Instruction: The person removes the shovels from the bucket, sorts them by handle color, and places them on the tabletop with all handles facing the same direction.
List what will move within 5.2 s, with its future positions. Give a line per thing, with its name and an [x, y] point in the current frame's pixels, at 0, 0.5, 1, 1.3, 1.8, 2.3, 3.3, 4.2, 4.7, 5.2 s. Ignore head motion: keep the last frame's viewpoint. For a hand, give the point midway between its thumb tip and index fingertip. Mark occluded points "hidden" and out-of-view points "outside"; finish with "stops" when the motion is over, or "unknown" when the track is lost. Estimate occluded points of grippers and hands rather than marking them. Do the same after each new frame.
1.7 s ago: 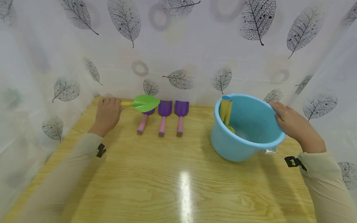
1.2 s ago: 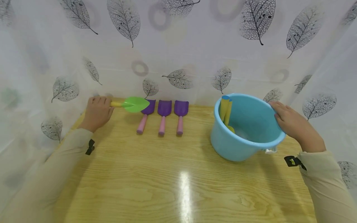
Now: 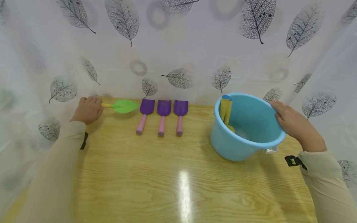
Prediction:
left hand: [100, 106] [100, 104] [104, 103] [104, 103] [104, 105] [106, 106] [103, 108] [107, 107] [107, 106] [114, 104]

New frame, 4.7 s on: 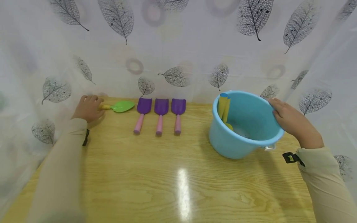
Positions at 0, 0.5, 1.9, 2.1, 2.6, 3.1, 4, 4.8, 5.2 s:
left hand: [102, 106] [109, 104] [166, 120] [172, 119] [188, 114] [207, 105] [232, 106] [234, 114] [231, 113]

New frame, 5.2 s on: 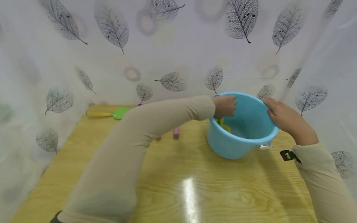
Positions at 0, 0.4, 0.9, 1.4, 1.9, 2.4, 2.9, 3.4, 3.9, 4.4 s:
yellow square toy shovel: [221, 121] [222, 121] [223, 121] [223, 120] [224, 118] [226, 112] [228, 108] [230, 105] [229, 100] [227, 100]
left hand: [226, 114] [224, 116] [223, 114] [223, 114] [225, 113] [226, 107] [228, 103] [226, 99] [222, 94] [219, 93]

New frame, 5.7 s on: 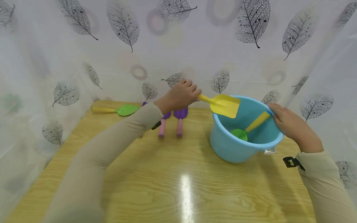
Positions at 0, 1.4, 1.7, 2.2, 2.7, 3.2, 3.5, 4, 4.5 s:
yellow square toy shovel: [210, 101] [170, 107] [164, 109] [150, 114] [136, 118] [124, 120] [119, 121] [115, 122] [113, 122]
left hand: [197, 97] [159, 105] [153, 108] [140, 113] [126, 118] [114, 120] [109, 121] [105, 122] [103, 123]

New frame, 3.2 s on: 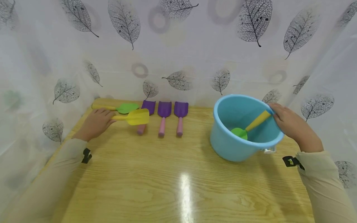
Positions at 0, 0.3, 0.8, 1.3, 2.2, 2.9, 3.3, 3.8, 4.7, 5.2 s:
yellow square toy shovel: [124, 118] [120, 119] [117, 119] [115, 119] [113, 119] [114, 118] [114, 118] [115, 118] [116, 118] [111, 115]
left hand: [115, 118] [110, 119] [106, 120] [103, 120] [102, 121] [104, 118] [105, 118] [105, 119] [105, 117] [112, 107]

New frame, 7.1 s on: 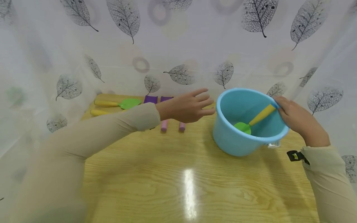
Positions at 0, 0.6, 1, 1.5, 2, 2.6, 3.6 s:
green toy shovel with yellow handle: [253, 121] [253, 121] [253, 121] [253, 121] [254, 121] [248, 117] [233, 111]
left hand: [208, 111] [240, 112] [249, 115] [255, 118] [255, 122] [249, 116] [237, 103]

